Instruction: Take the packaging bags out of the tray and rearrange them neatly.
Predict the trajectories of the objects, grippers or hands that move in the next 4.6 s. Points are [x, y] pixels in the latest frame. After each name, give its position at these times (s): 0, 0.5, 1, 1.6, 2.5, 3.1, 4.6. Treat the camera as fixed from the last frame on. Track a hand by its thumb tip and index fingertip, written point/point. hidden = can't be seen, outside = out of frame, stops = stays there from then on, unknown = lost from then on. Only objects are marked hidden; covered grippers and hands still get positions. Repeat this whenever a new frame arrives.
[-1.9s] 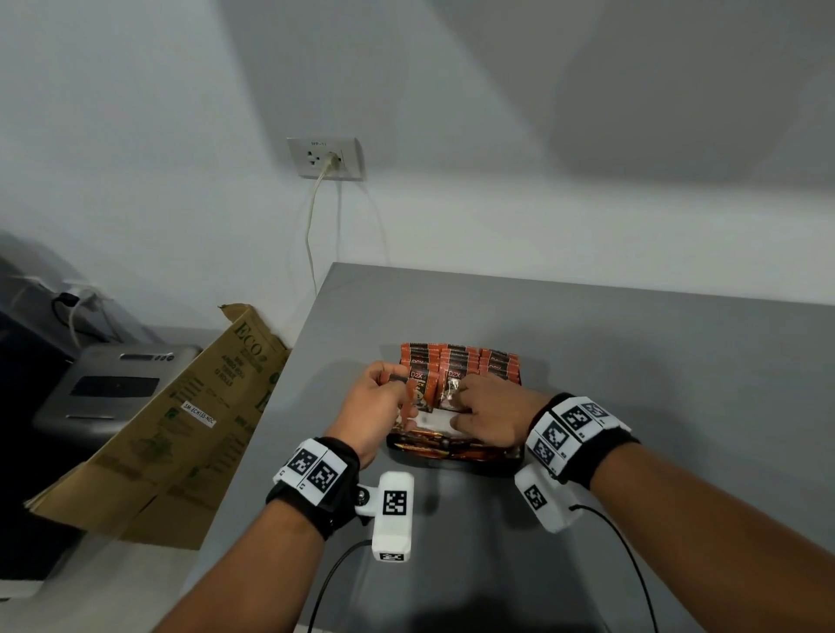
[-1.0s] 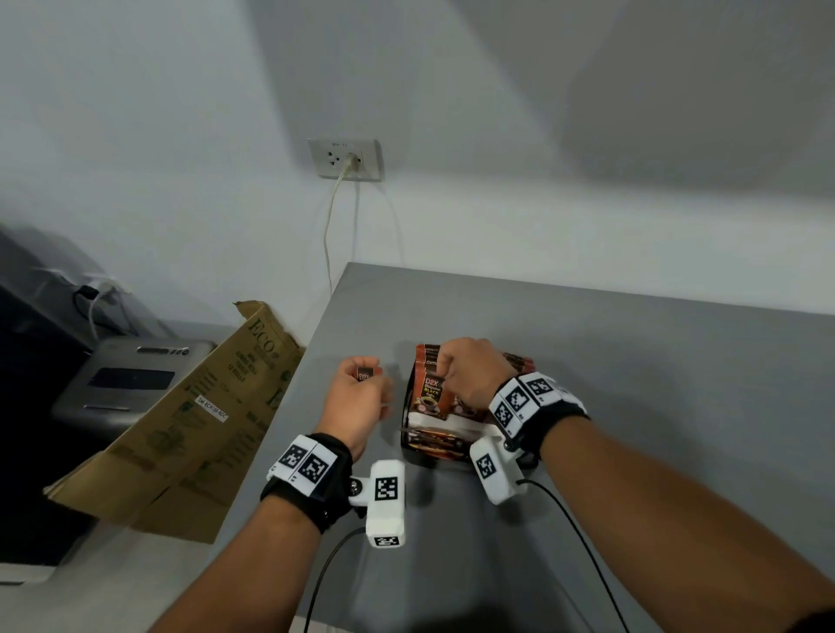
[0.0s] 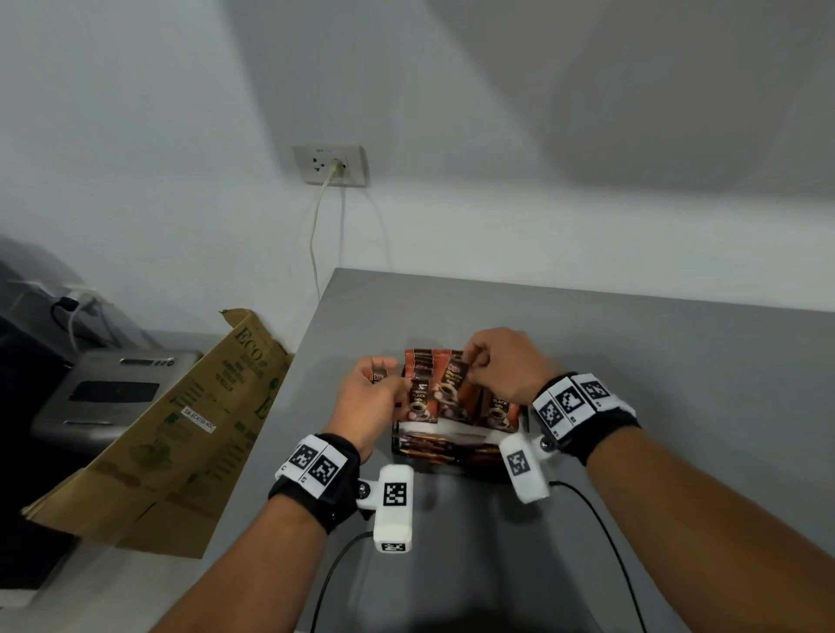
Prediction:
bunch of orange coffee sachets: [380, 376] [387, 383] [453, 378] hidden hidden hidden hidden
orange and black coffee sachet: [451, 380] [456, 400] [461, 405] [461, 405] [461, 405] [461, 405] hidden
bunch of orange coffee sachets: [444, 449] [444, 449] [444, 449] [444, 449] [444, 449] [469, 446] [480, 374]
left hand: [403, 383]/[398, 367] [402, 403]/[403, 383] [460, 403]/[445, 376] [429, 398]/[425, 385] [437, 444]/[439, 429] [436, 432]/[439, 427] [482, 373]/[485, 359]
right hand: [470, 372]/[463, 368] [480, 386]/[469, 386] [470, 383]/[466, 376] [513, 401]/[505, 397] [480, 437]/[471, 435] [474, 449]/[466, 431] [474, 381]/[474, 355]

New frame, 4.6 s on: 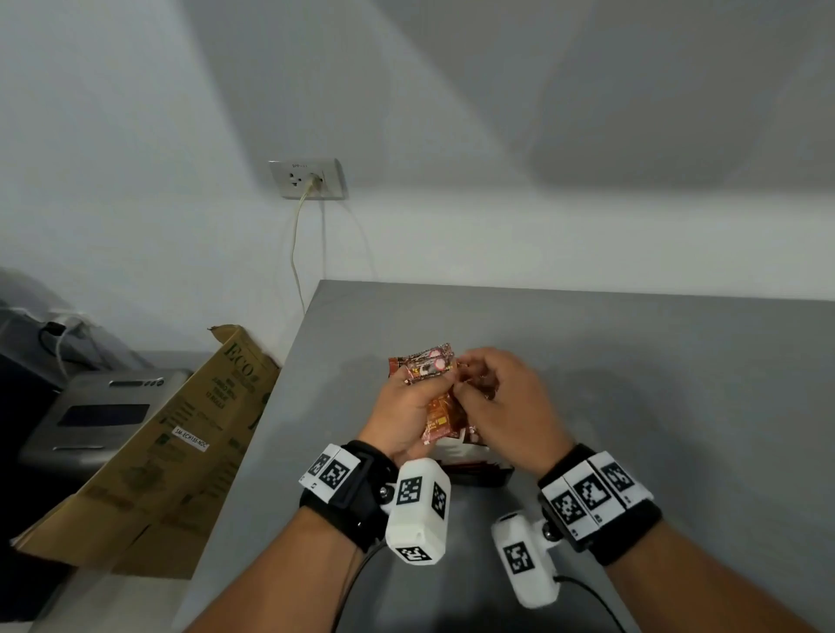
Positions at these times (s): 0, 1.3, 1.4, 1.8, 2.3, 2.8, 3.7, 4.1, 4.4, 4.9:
bunch of orange coffee sachets: [434, 385] [446, 394] [448, 395] [449, 386] [439, 370] [448, 363] [451, 369] [456, 374] [462, 376] [446, 385]
left hand: [460, 380]/[463, 366] [447, 347]/[459, 367] [459, 367]/[456, 367] [442, 371]/[446, 357] [450, 384]/[434, 353] [449, 379]/[436, 354] [453, 389]/[444, 359] [430, 368]/[438, 354] [434, 382]/[418, 358] [456, 376]/[474, 369]
right hand: [453, 388]/[452, 362] [481, 378]/[479, 368] [482, 398]/[480, 386] [472, 393]/[471, 375] [471, 389]/[470, 376] [485, 360]/[475, 356] [479, 355]/[475, 354] [494, 357]/[484, 349] [495, 379]/[479, 363] [450, 386]/[449, 359]

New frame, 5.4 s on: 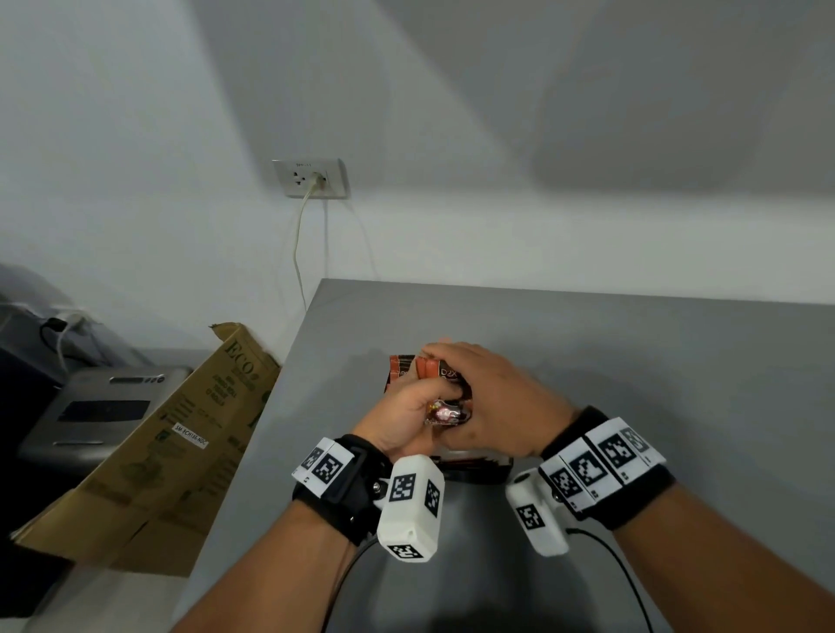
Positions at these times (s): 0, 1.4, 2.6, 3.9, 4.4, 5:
bunch of orange coffee sachets: [442, 394] [382, 375] [402, 380] [372, 378] [393, 393] [350, 393]
left hand: [463, 391]/[469, 366] [410, 383]/[403, 363] [427, 392]/[422, 368] [386, 404]/[388, 374] [408, 414]/[394, 380] [362, 409]/[363, 391]
right hand: [436, 436]/[420, 350] [485, 426]/[474, 433] [463, 443]/[470, 445] [455, 400]/[445, 396] [453, 390]/[446, 387] [423, 386]/[408, 394]

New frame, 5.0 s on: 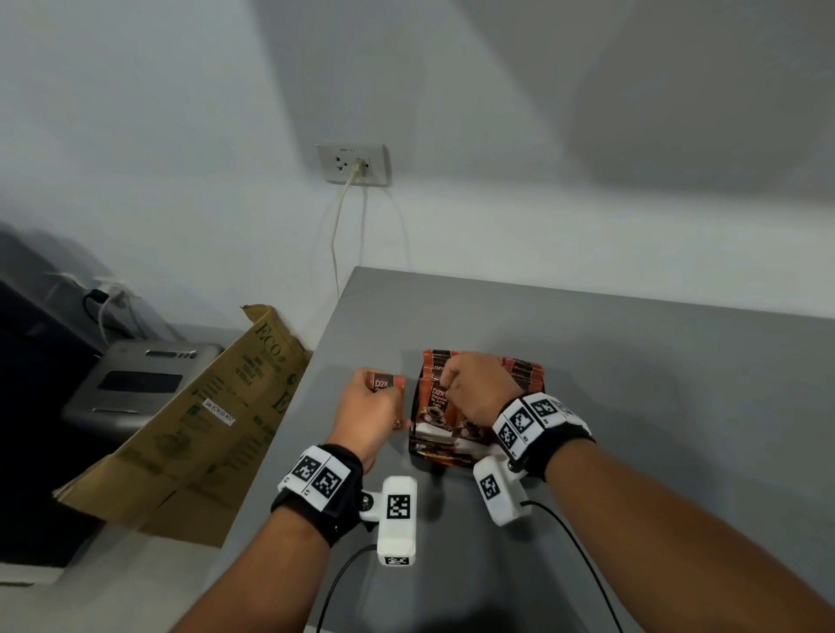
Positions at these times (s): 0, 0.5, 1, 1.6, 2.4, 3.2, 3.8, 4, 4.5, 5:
bunch of orange coffee sachets: [446, 453] [446, 453] [446, 453] [463, 448] [459, 382] [459, 400] [462, 381] [466, 378] [469, 383] [476, 363]
left hand: [396, 402]/[397, 384] [409, 408]/[403, 384] [402, 403]/[403, 381] [434, 444]/[444, 442] [421, 383]/[411, 363] [482, 407]/[489, 387] [484, 392]/[487, 351] [487, 384]/[481, 345] [492, 387]/[489, 354] [476, 367]/[476, 343]
right hand: [457, 383]/[441, 390] [450, 378]/[439, 379] [464, 394]/[446, 396] [496, 405]/[482, 402] [510, 378]/[507, 379] [464, 455]/[473, 400] [476, 394]/[490, 354] [499, 379]/[501, 368] [512, 394]/[504, 371] [504, 357]/[503, 351]

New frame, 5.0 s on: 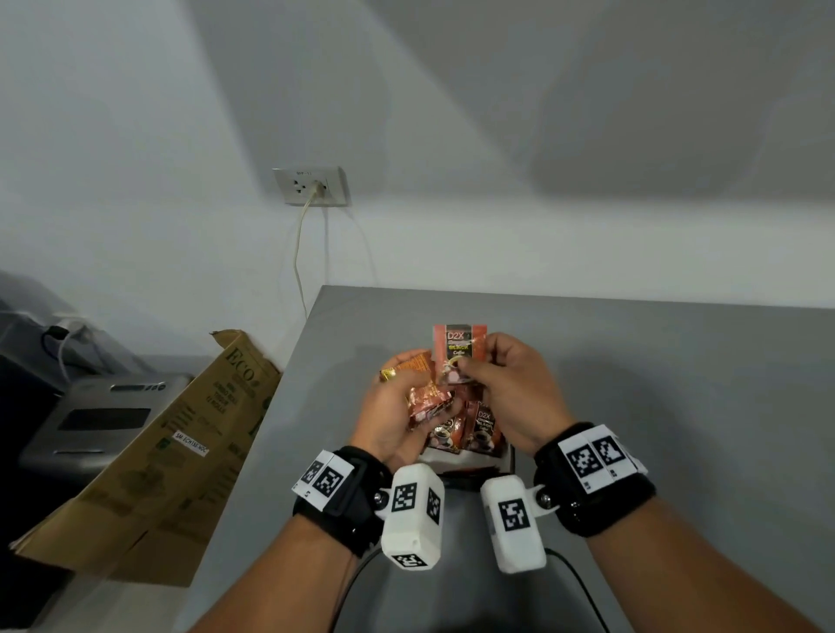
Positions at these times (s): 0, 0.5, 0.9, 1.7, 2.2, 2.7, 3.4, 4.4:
bunch of orange coffee sachets: [440, 372] [442, 376] [433, 392] [457, 375] [460, 384] [449, 404] [460, 401] [454, 416]
left hand: [435, 376]/[435, 353] [443, 380]/[437, 360] [429, 365]/[431, 367] [439, 378]/[436, 360] [426, 392]/[430, 366] [436, 400]/[420, 375] [433, 406]/[425, 389] [426, 419]/[429, 400]
right hand: [461, 364]/[459, 359] [464, 372]/[452, 361] [461, 390]/[446, 382] [481, 365]/[470, 354] [485, 377]/[472, 363] [469, 399]/[457, 381] [487, 396]/[475, 379] [476, 430]/[477, 398]

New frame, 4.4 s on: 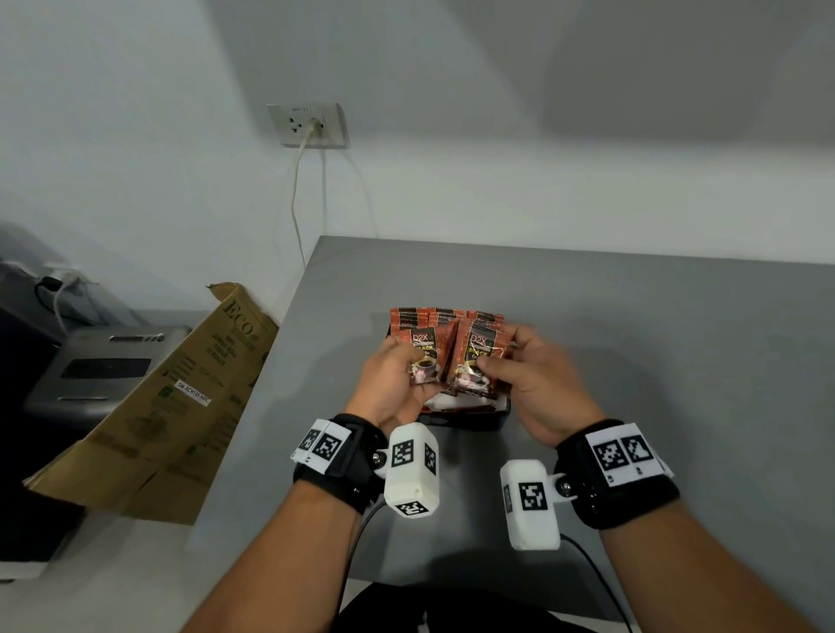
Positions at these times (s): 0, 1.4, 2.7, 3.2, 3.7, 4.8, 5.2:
bunch of orange coffee sachets: [453, 355] [442, 364] [440, 360] [398, 350] [423, 363] [385, 356] [411, 347]
left hand: [425, 357]/[429, 340] [467, 375]/[450, 327] [471, 385]/[449, 335] [415, 372]/[408, 343] [438, 381]/[426, 344] [399, 375]/[394, 344] [433, 367]/[416, 336]
right hand: [475, 366]/[477, 335] [460, 351]/[451, 334] [455, 364]/[448, 346] [502, 372]/[490, 368] [494, 358]/[491, 349] [466, 355]/[446, 359] [442, 347]/[434, 341]

